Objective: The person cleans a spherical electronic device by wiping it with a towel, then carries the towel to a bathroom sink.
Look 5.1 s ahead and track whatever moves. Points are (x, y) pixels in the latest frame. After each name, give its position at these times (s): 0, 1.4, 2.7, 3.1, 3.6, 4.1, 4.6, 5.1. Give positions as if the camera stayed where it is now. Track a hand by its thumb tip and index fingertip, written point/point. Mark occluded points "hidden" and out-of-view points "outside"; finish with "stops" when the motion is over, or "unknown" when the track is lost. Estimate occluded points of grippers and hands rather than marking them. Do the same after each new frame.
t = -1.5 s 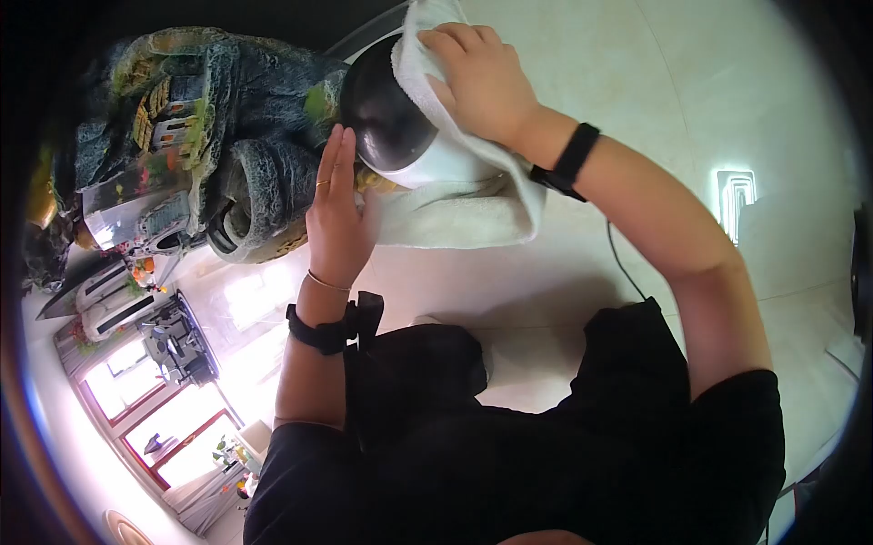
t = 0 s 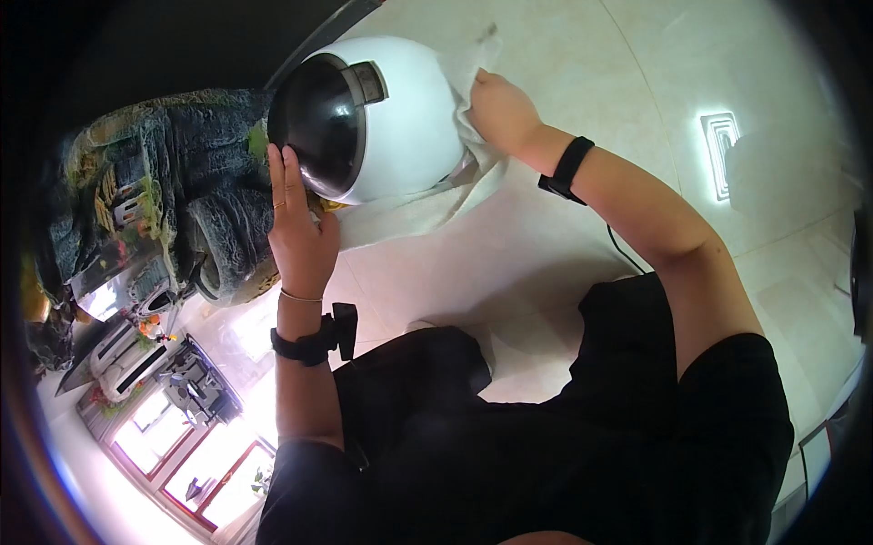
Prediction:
white towel: (450, 198) (417, 218) (419, 180) (428, 210) (410, 210) (398, 243) (422, 329) (462, 313)
left hand: (309, 210)/(286, 147) (314, 212)/(287, 145) (315, 209)/(289, 142) (316, 207)/(288, 143) (320, 208)/(289, 144) (340, 266)/(337, 224) (421, 382)/(410, 379) (430, 373)/(419, 371)
right hand: (478, 111)/(470, 90) (463, 149)/(463, 151) (432, 158)/(415, 147) (497, 154)/(479, 148) (443, 157)/(420, 147) (466, 227)/(462, 227) (401, 286)/(386, 287) (474, 213)/(467, 211)

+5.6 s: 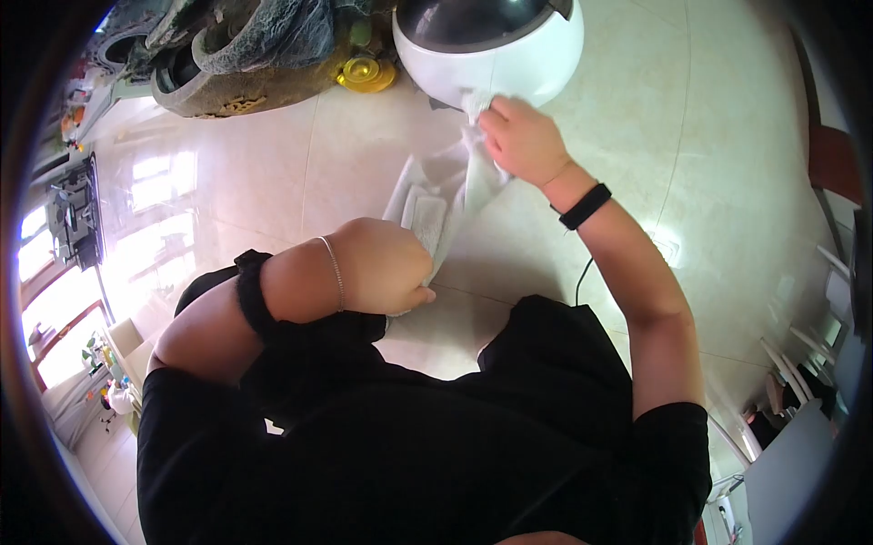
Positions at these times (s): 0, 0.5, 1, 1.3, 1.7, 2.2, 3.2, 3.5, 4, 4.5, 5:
white towel: (443, 191) (472, 188) (523, 228) (481, 198) (507, 221) (490, 221) (533, 210) (525, 200) (531, 183) (471, 279) (484, 230)
white spherical device with black dome lid: (488, 34) (488, 34) (488, 34) (488, 34) (488, 34) (487, 17) (509, 35) (506, 28) stops
left hand: (421, 291)/(397, 279) (438, 310)/(414, 301) (443, 347)/(414, 330) (445, 343)/(415, 324) (446, 347)/(415, 327) (437, 347)/(408, 328) (443, 350)/(418, 330) (441, 344)/(416, 325) (440, 374)/(412, 357) (436, 392)/(405, 371) (454, 392)/(425, 370)
right hand: (495, 132)/(496, 127) (498, 88)/(492, 77) (555, 134)/(554, 124) (514, 117)/(512, 107) (534, 118)/(536, 107) (452, 85)/(471, 6) (602, 61)/(613, 35) (592, 31)/(611, 22) (536, 7)/outside (459, 175)/(441, 176) (452, 123)/(445, 119)

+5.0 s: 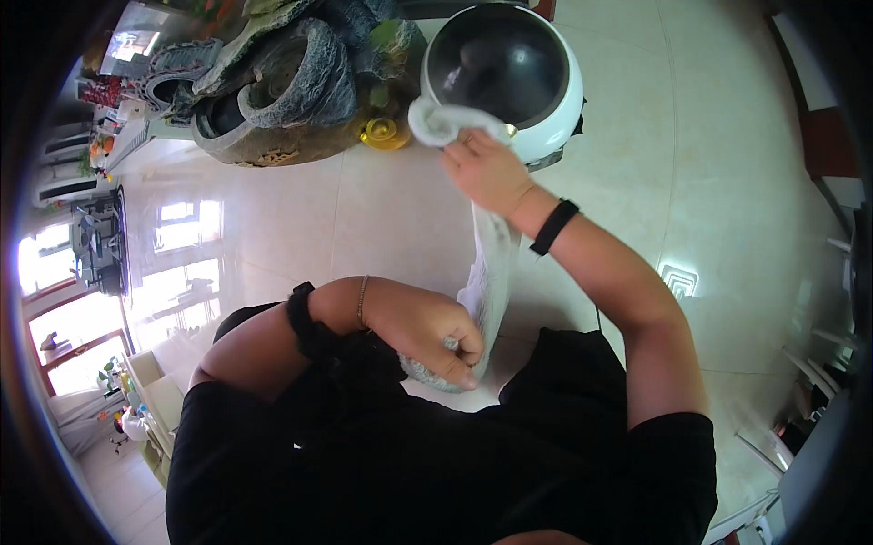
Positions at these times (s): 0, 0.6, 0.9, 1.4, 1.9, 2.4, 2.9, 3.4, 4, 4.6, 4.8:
white towel: (491, 259) (504, 221) (516, 198) (523, 278) (536, 292) (513, 199) (547, 141) (487, 78) (496, 95) (468, 71) (475, 72)
white spherical device with black dome lid: (502, 84) (502, 84) (502, 83) (498, 103) (506, 93) (514, 88) (487, 79) (451, 66) (433, 51) stops
left hand: (468, 391)/(443, 376) (468, 395)/(454, 384) (496, 342)/(489, 340) (497, 366)/(483, 358) (491, 310)/(488, 303) (431, 98)/(422, 47) (432, 168)/(468, 128) (446, 143)/(466, 123) (446, 161)/(450, 160) (404, 87)/(416, 56) (440, 89)/(441, 44)
right hand: (462, 173)/(456, 170) (509, 48)/(513, 3) (495, 60)/(521, 13) (508, 201)/(495, 196) (550, 207)/(549, 201) (563, 141)/(590, 125) (573, 14)/(577, 30) (450, 6)/outside (410, 122)/(413, 108) outside (453, 1)/outside

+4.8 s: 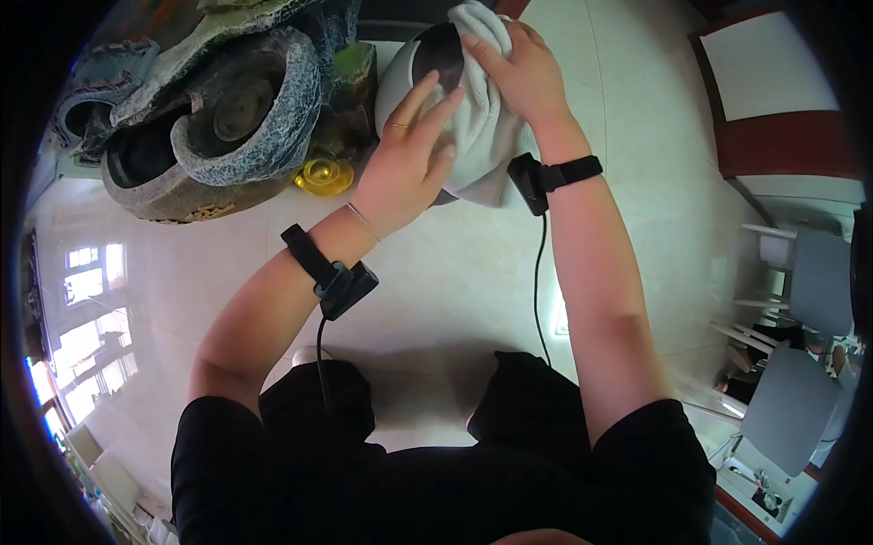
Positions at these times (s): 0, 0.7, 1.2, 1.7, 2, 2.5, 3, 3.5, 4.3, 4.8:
white towel: (483, 129) (510, 127) (439, 304) (474, 257) (447, 225) (400, 234) (386, 298) (388, 286) (450, 255) (496, 371)
left hand: (445, 146)/(458, 94) (453, 158)/(458, 104) (405, 303)/(421, 298) (354, 292)/(371, 306) (357, 248)/(370, 259) (388, 288)/(382, 282) (379, 373)/(368, 357) (394, 307)/(399, 281) (396, 312)/(382, 286) (492, 424)/(482, 414)
right hand: (469, 41)/(495, 23) (517, 140)/(543, 122) (477, 275)/(481, 260) (630, 254)/(622, 251) (514, 163)/(508, 149) (420, 192)/(420, 177) (426, 233)/(421, 223) (412, 278)/(409, 266) (632, 447)/(647, 405) (611, 525)/(605, 506)

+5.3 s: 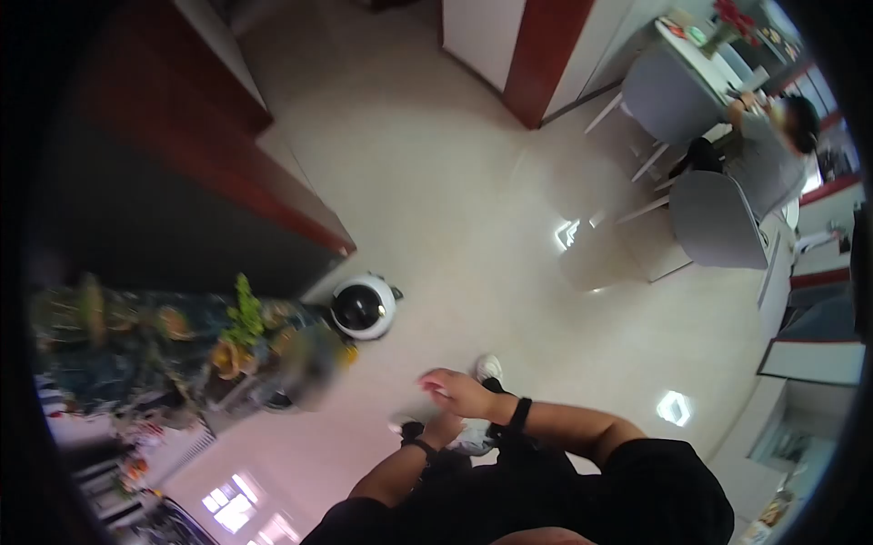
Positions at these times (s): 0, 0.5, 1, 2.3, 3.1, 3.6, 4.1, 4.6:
white towel: (471, 436) (483, 311) hidden hidden outside outside outside outside
left hand: (466, 424)/(464, 414) (492, 343)/(490, 333) (430, 185)/(428, 183) (322, 15)/(320, 17) outside outside outside outside

